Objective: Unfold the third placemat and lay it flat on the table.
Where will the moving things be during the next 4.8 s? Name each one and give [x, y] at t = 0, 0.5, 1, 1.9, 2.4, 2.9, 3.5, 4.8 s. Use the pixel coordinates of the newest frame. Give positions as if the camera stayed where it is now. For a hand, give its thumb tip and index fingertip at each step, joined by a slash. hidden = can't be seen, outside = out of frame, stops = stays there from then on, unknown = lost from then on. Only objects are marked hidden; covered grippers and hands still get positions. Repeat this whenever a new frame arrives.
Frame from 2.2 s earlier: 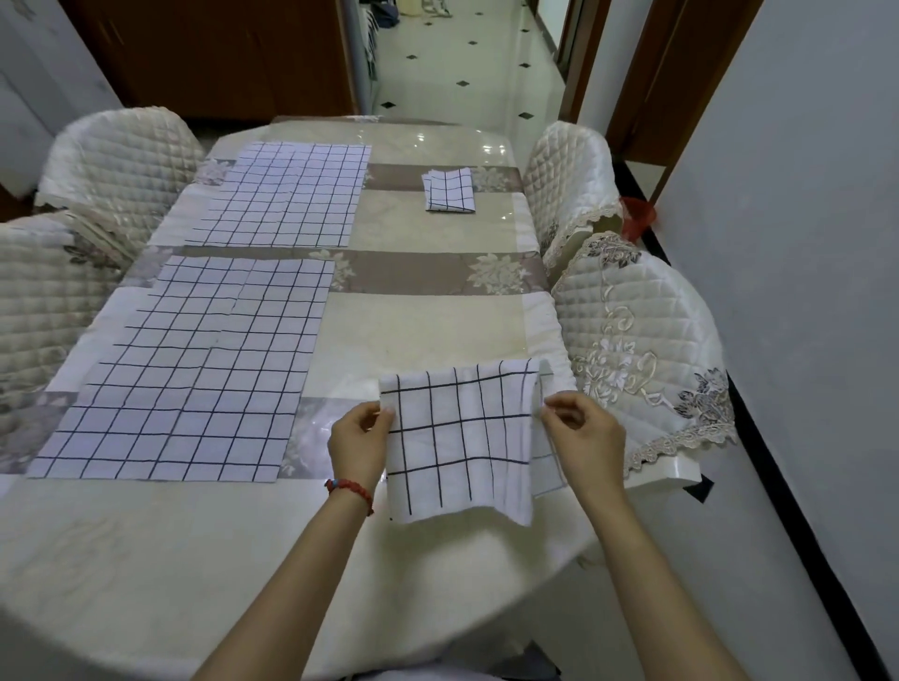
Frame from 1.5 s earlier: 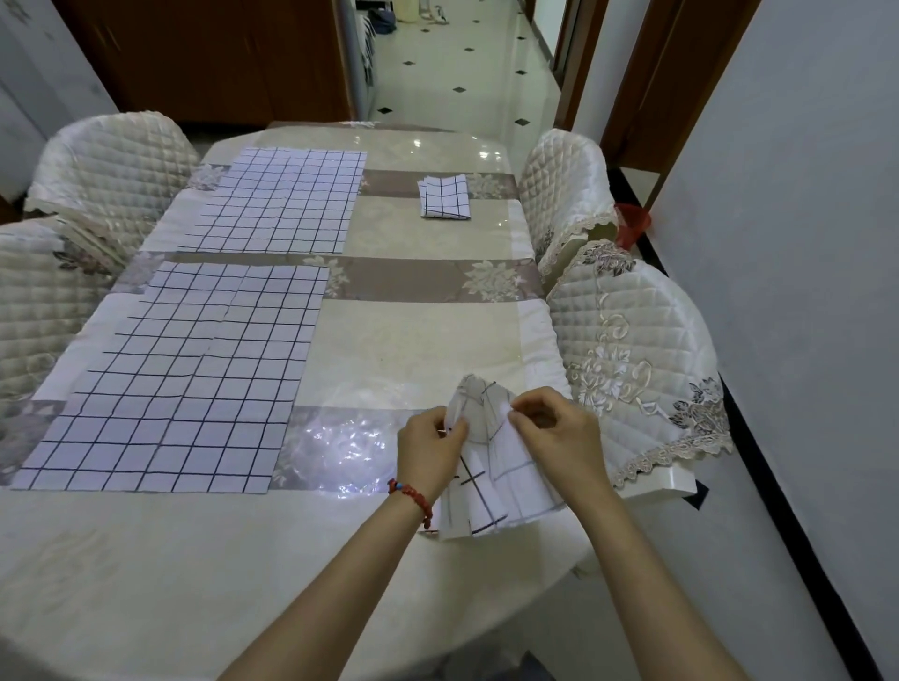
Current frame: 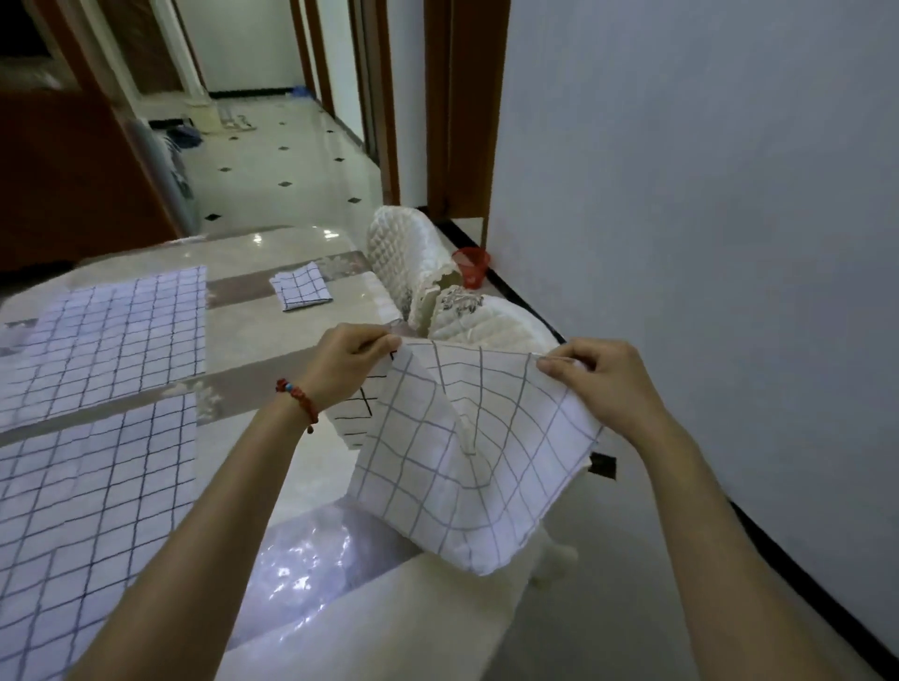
white grid-patterned placemat: [466, 447] [748, 528] outside outside [763, 284] [600, 217] [416, 252] [305, 390]
left hand: [395, 335]/[386, 365] [738, 370]/[731, 333] outside outside/[882, 245] [735, 173]/[726, 179] [566, 142]/[557, 143] [293, 222]/[286, 220] [388, 527]/[368, 514]
right hand: [534, 361]/[539, 369] [876, 419]/outside outside outside [761, 238]/[766, 242] [629, 220]/[642, 226] [413, 171]/[411, 179] [361, 347]/[350, 348]

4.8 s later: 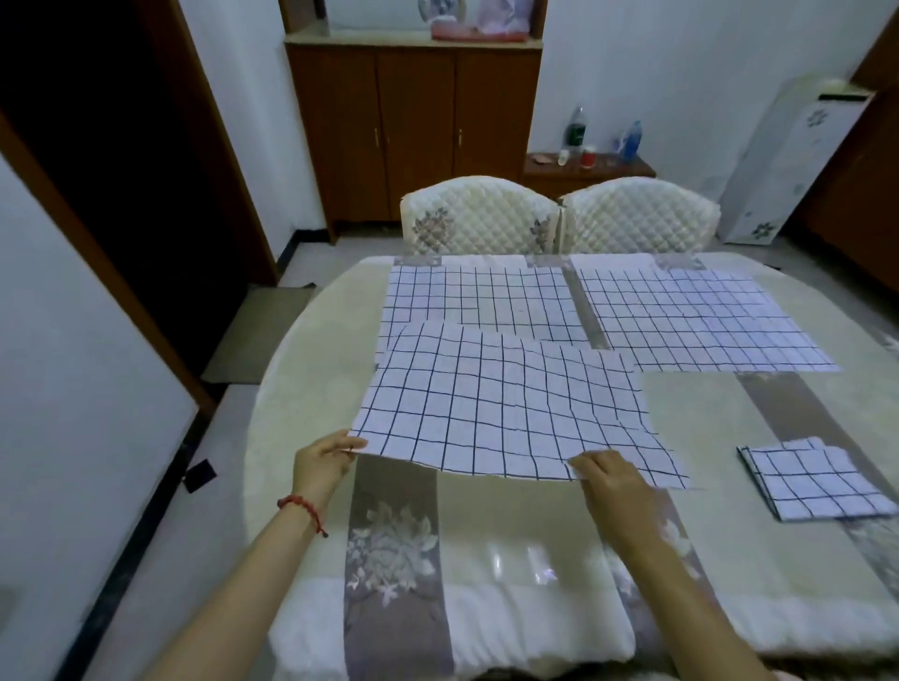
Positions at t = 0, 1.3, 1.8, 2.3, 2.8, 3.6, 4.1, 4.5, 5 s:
white grid-patterned placemat: [506, 407] [493, 467] [496, 473] stops
left hand: [347, 456]/[364, 442] [347, 543]/[350, 530] [351, 549]/[351, 541] [452, 476]/[453, 456] [462, 441]/[445, 411] [492, 485]/[484, 459] [495, 481]/[488, 444] [536, 477]/[534, 450] [753, 503]/[736, 491]
right hand: [596, 500]/[577, 474] [619, 558]/[603, 531] [623, 568]/[607, 544] [515, 486]/[511, 461] [520, 495]/[531, 461] [487, 446]/[484, 424] [559, 493]/[577, 466] [767, 481]/[781, 471] [877, 494]/[879, 490]

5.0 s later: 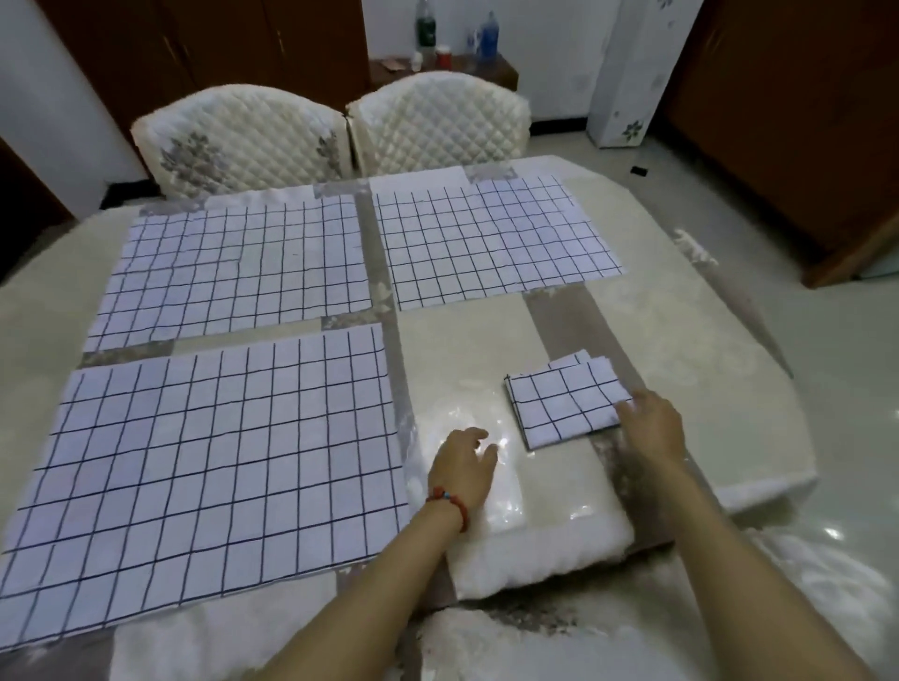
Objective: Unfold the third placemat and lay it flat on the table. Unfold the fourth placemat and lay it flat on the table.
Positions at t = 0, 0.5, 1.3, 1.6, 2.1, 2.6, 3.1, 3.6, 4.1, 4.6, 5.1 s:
white grid-patterned placemat: [567, 399] [551, 410] [543, 356] [595, 345] [756, 382] [766, 409] [728, 382] [731, 373] [604, 388] [578, 397] [584, 385]
left hand: [492, 442]/[486, 430] [505, 432]/[506, 429] [453, 328]/[459, 332] [510, 375]/[515, 381] [621, 339]/[590, 289] [666, 214]/[682, 244] outside [421, 198]/[430, 251] [423, 333]/[434, 355] [420, 340]/[416, 356] [521, 356]/[497, 337]
right hand: [620, 404]/[630, 398] [598, 407]/[600, 403] [618, 316]/[651, 352] [679, 271]/[667, 258] [690, 269]/[673, 251] [729, 266]/[799, 287] [732, 380]/[717, 354] [777, 248]/[791, 246] [660, 303]/[695, 291] [623, 308]/[637, 305] [573, 348]/[571, 324]

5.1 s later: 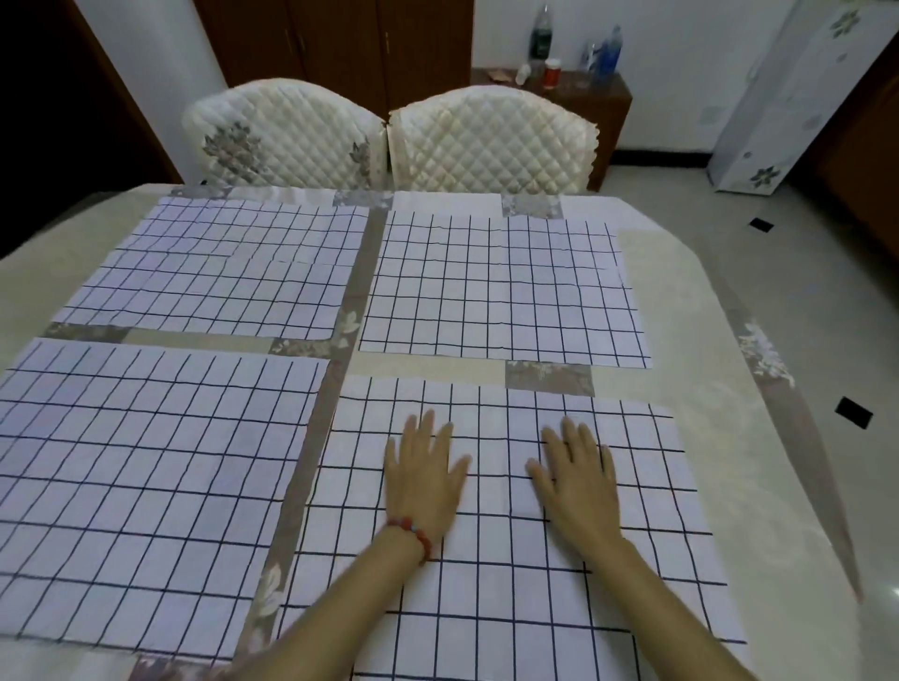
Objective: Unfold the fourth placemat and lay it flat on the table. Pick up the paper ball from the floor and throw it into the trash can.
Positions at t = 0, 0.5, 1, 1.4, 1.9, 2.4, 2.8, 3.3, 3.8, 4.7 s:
left hand: [463, 449]/[446, 414] [472, 456]/[451, 410] [471, 457]/[450, 409] [467, 456]/[446, 409] [427, 532]/[403, 471] [354, 562]/[344, 519] outside unknown
right hand: [536, 456]/[548, 421] [531, 441]/[548, 404] [601, 461]/[628, 435] [583, 519]/[610, 478] [583, 518]/[607, 477] [543, 558]/[546, 514] outside unknown

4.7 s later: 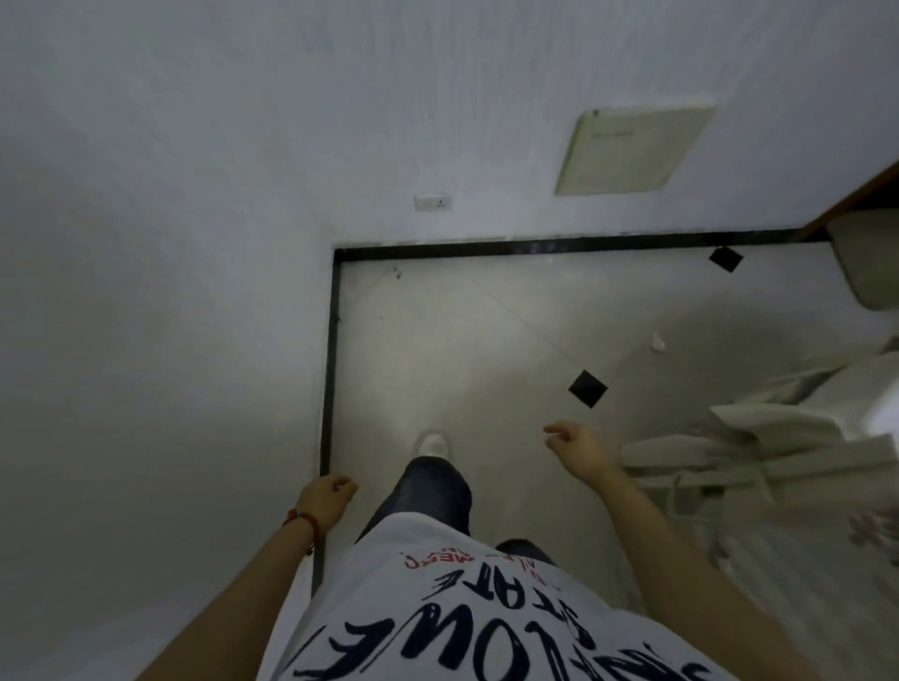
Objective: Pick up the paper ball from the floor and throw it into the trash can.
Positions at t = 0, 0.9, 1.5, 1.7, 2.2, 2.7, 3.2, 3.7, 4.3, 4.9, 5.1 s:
crumpled white paper ball: [657, 343] [657, 343] [657, 343] [657, 343] [657, 343] [657, 343] [647, 340] [729, 312] outside outside outside
left hand: [354, 484]/[356, 496] [627, 158]/[617, 170] [706, 129]/[705, 128] [755, 135]/[739, 144] [703, 228]/[692, 232] [658, 292]/[650, 293] [634, 290]/[626, 289] [728, 258]/[717, 261] [890, 171]/[885, 177] outside outside
right hand: [548, 436]/[547, 428] [715, 310]/[707, 317] [789, 239]/[777, 249] [767, 238]/[757, 247] [705, 294]/[697, 300] [660, 331]/[670, 335] [649, 343]/[649, 344] [730, 315]/[725, 316] outside outside outside

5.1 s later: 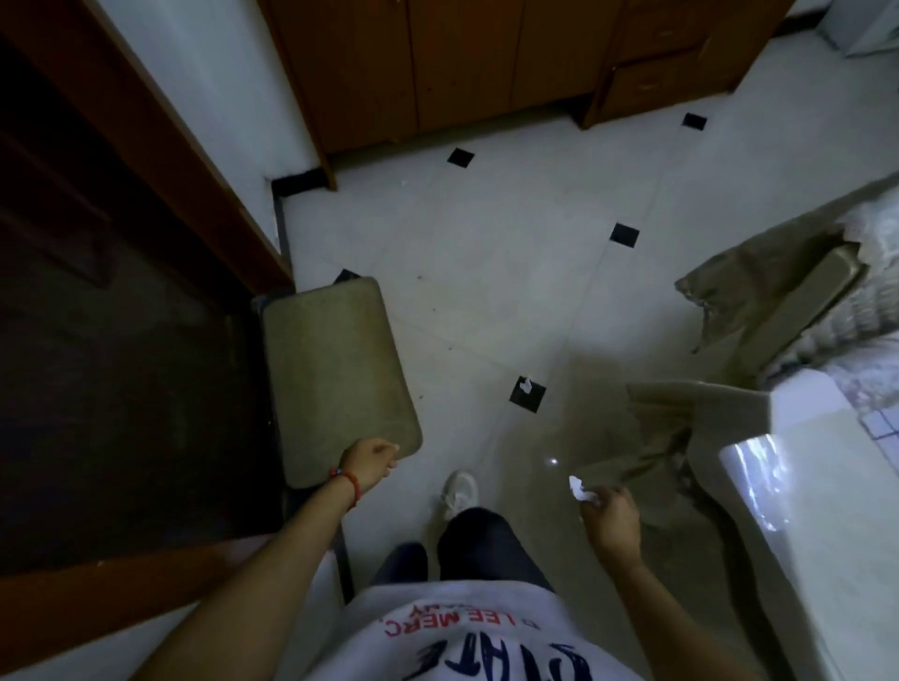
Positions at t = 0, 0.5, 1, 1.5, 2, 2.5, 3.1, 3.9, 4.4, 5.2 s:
crumpled white paper ball: [580, 489] [604, 334] [599, 352] [559, 381] [541, 408] [540, 400] [576, 289] [753, 158] [876, 59] outside
crumpled white paper ball: [527, 385] [527, 385] [527, 385] [527, 385] [527, 385] [507, 373] [527, 237] [640, 117] [723, 35] outside
left hand: [394, 447]/[399, 460] [407, 324]/[405, 337] [501, 252]/[497, 259] [504, 345]/[503, 351] [519, 385]/[528, 377] [505, 364]/[504, 366] [520, 230]/[522, 231] [632, 108]/[634, 111] [715, 28]/[719, 30] outside
right hand: [583, 483]/[578, 495] [606, 341]/[602, 351] [599, 354]/[586, 358] [559, 383]/[560, 389] [539, 407]/[533, 414] [541, 397]/[533, 406] [574, 287]/[563, 301] [744, 164]/[738, 163] [873, 64]/[872, 59] outside

